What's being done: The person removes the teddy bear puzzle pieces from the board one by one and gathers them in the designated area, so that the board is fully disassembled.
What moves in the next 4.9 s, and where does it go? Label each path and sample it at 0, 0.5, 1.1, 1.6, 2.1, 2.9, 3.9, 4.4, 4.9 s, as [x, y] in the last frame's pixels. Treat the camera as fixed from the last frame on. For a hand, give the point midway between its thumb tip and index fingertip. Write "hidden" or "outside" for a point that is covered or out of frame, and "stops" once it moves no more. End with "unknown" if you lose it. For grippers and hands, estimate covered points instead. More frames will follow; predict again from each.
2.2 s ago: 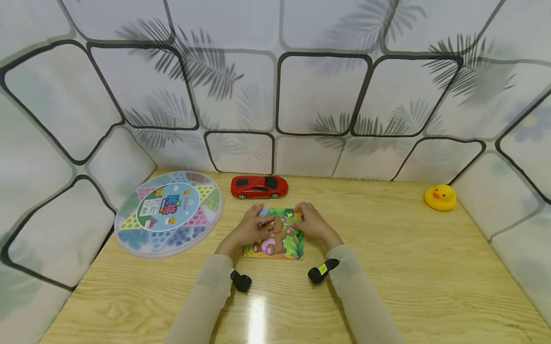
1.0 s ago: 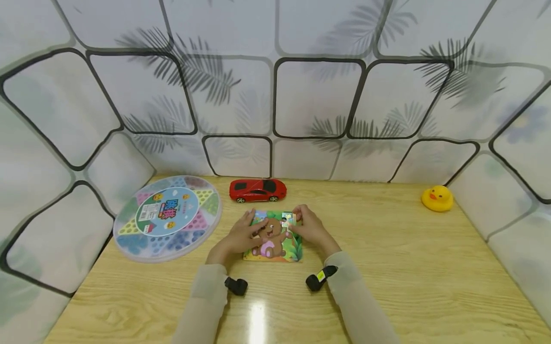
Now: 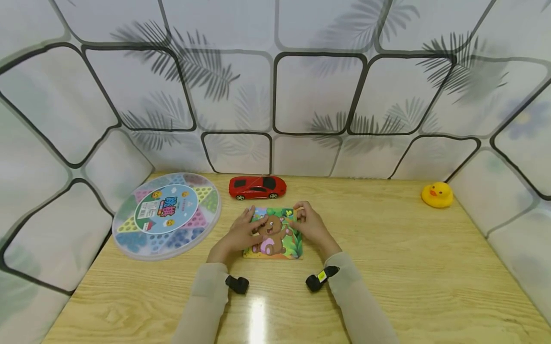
green puzzle piece with yellow butterfly: [288, 214] [290, 215] [291, 213] [309, 205] [329, 201] [325, 205] stops
right hand: [292, 216] [291, 218] [294, 214] [310, 204] [332, 200] [331, 204] [332, 201] [314, 200] [295, 208]

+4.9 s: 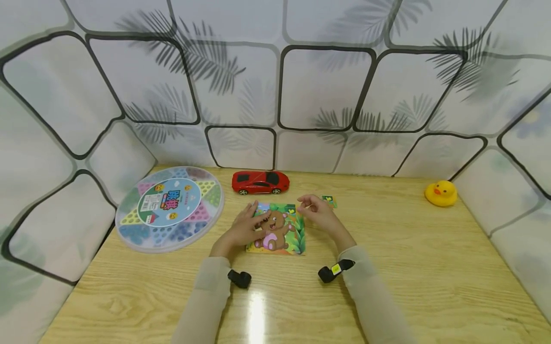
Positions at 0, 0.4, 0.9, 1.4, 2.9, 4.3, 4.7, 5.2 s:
right hand: [298, 204] [288, 212] stops

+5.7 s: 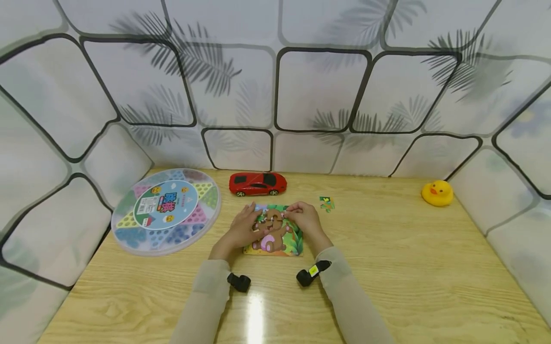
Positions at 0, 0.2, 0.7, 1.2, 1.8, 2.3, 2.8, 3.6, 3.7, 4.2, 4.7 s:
puzzle piece with brown bear head: [275, 211] [275, 211] [278, 213] [301, 210] [333, 205] [348, 203] stops
right hand: [286, 212] [286, 212] [290, 213] [310, 211] [343, 204] [356, 202] stops

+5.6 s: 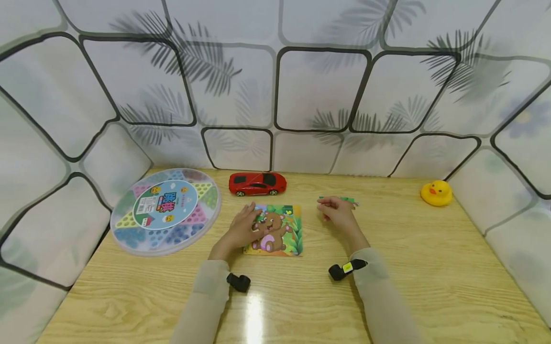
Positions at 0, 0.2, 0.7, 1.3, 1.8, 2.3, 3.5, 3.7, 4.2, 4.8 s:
right hand: [318, 204] [307, 205] [276, 208] [265, 216] [266, 213] stops

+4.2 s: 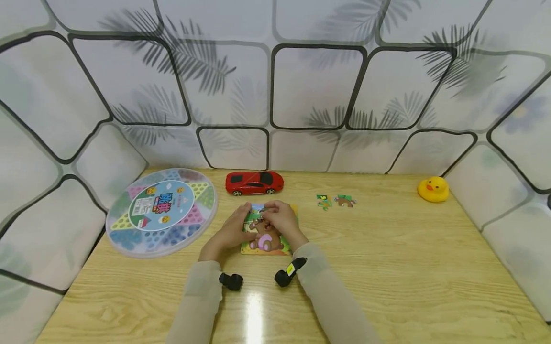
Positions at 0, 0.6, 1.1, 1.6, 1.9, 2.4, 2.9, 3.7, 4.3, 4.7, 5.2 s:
blue and green puzzle piece: [257, 211] [257, 211] [259, 211] [263, 210] [265, 209] [289, 205] [331, 198] [362, 199] [367, 200] stops
right hand: [263, 209] [263, 209] [265, 208] [269, 205] [271, 205] [294, 200] [337, 193] [369, 194] [374, 195] stops

